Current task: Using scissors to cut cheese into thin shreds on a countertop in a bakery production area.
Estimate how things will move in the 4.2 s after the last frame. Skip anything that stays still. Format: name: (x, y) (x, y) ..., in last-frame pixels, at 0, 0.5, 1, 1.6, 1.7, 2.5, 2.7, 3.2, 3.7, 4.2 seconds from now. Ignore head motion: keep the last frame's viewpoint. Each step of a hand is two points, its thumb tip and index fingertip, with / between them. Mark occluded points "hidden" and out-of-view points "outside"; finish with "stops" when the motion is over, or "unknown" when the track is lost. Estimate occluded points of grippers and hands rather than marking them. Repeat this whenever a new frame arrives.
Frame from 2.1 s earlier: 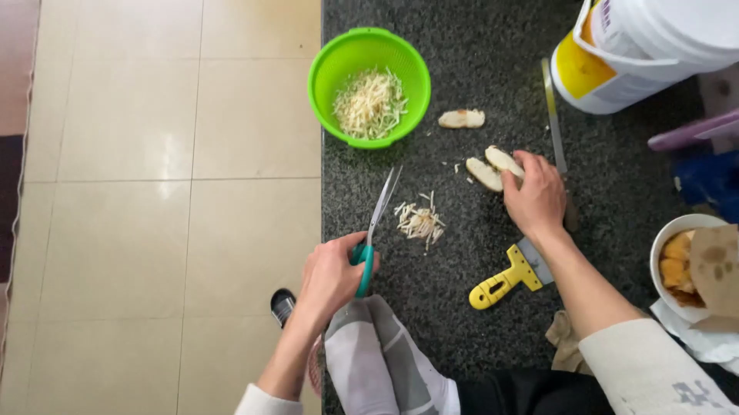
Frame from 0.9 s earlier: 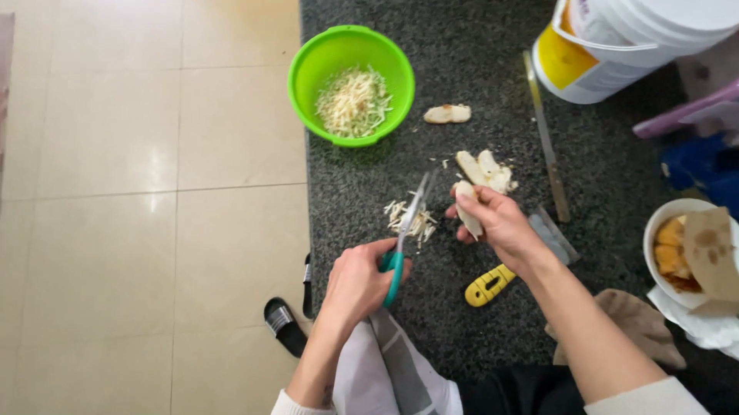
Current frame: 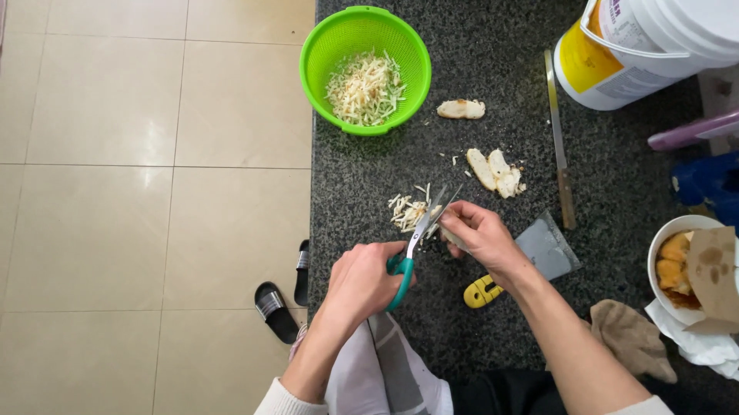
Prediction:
left hand: (414, 276)/(410, 253) (415, 277)/(409, 264) (417, 276)/(410, 273) (410, 272)/(405, 257) (412, 271)/(404, 251) (412, 281)/(410, 264) (414, 280)/(410, 261) (411, 279)/(407, 275) (412, 280)/(405, 259) (411, 280)/(407, 276)
right hand: (441, 216)/(440, 219) (437, 222)/(435, 224) (431, 223)/(431, 224) (436, 215)/(437, 213) (437, 212)/(438, 212) (432, 224)/(432, 224) stops

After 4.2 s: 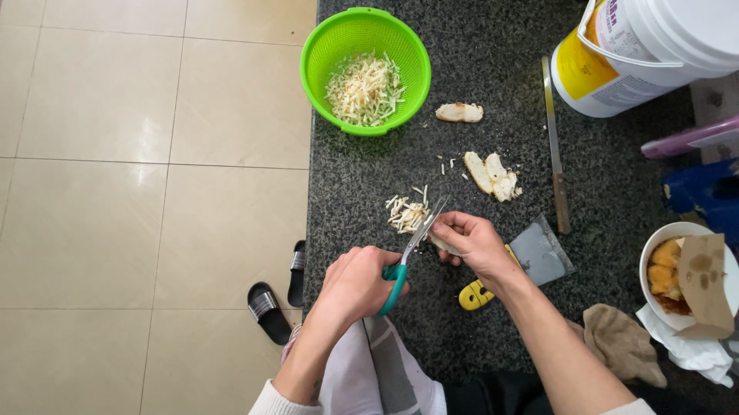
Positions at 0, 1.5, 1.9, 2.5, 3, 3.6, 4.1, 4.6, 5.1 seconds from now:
pale cheese slice: (442, 241) (444, 232) (443, 234) (441, 239) (444, 225) stops
left hand: (407, 281)/(403, 277) (412, 280)/(405, 262) (410, 280)/(406, 270) (411, 279)/(403, 278) (411, 279)/(405, 264) (416, 281)/(410, 268) (414, 282)/(410, 278) (412, 281)/(407, 283) (413, 281)/(407, 272)

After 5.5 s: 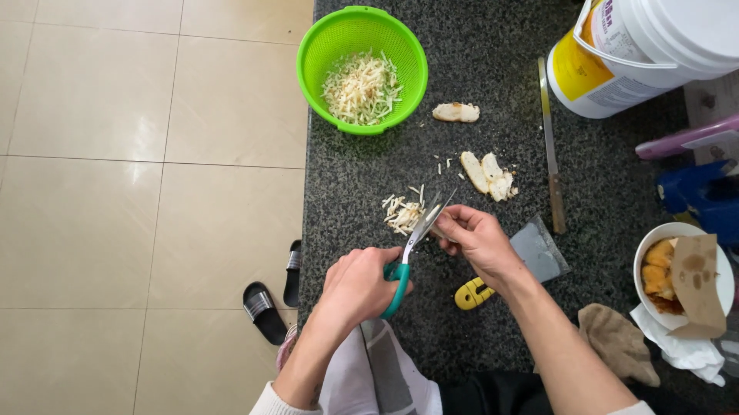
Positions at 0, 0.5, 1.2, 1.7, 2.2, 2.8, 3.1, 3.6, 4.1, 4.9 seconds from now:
left hand: (413, 282)/(402, 257) (410, 283)/(408, 272) (411, 282)/(402, 288) (414, 284)/(408, 276) (415, 283)/(409, 268) (414, 285)/(410, 284) (411, 284)/(407, 285) (414, 283)/(407, 274) (419, 285)/(405, 259) (414, 286)/(410, 270)

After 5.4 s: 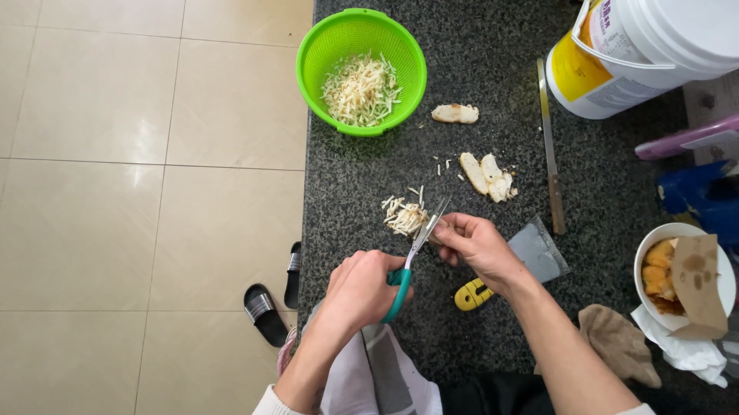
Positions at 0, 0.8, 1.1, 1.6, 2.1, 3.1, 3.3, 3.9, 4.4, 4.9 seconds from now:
left hand: (412, 290)/(410, 281) (420, 285)/(408, 261) (419, 288)/(406, 264) (415, 290)/(410, 283) (411, 286)/(409, 284) (421, 291)/(410, 271) (417, 290)/(411, 274) (413, 286)/(408, 280) (415, 283)/(407, 270) (420, 288)/(409, 265)
right hand: (432, 229)/(431, 230) (440, 219)/(440, 220) (439, 222)/(440, 221) (438, 224)/(440, 225) (435, 229)/(434, 227) (440, 221)/(438, 222) (440, 222)/(438, 223) (435, 227)/(434, 228) (442, 217)/(441, 216) (442, 215)/(439, 217)

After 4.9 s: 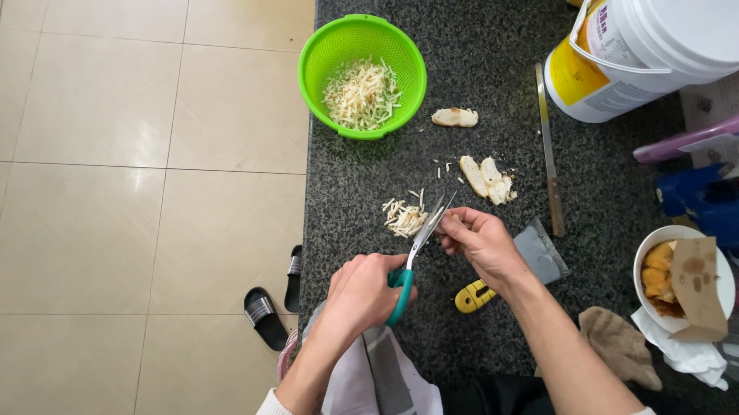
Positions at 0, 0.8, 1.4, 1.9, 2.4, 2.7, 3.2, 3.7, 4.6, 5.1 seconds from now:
left hand: (421, 289)/(409, 267) (418, 291)/(414, 281) (413, 285)/(408, 267) (423, 288)/(411, 258) (420, 290)/(415, 262) (420, 290)/(414, 265) (417, 286)/(410, 283) (418, 291)/(412, 271) (420, 288)/(413, 287) (418, 289)/(408, 293)

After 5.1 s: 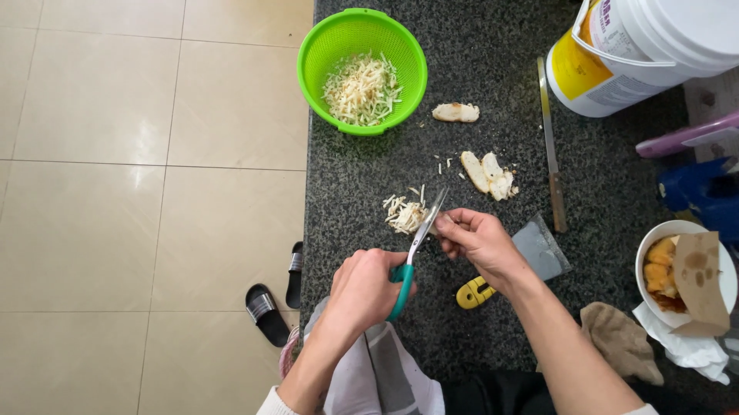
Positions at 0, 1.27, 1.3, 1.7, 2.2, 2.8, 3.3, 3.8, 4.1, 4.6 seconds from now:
left hand: (419, 285)/(409, 289) (420, 287)/(416, 270) (420, 287)/(416, 271) (421, 287)/(416, 278) (418, 284)/(413, 277) (420, 290)/(412, 278) (416, 289)/(409, 291) (413, 289)/(409, 287) (415, 287)/(408, 277) (414, 291)/(407, 290)

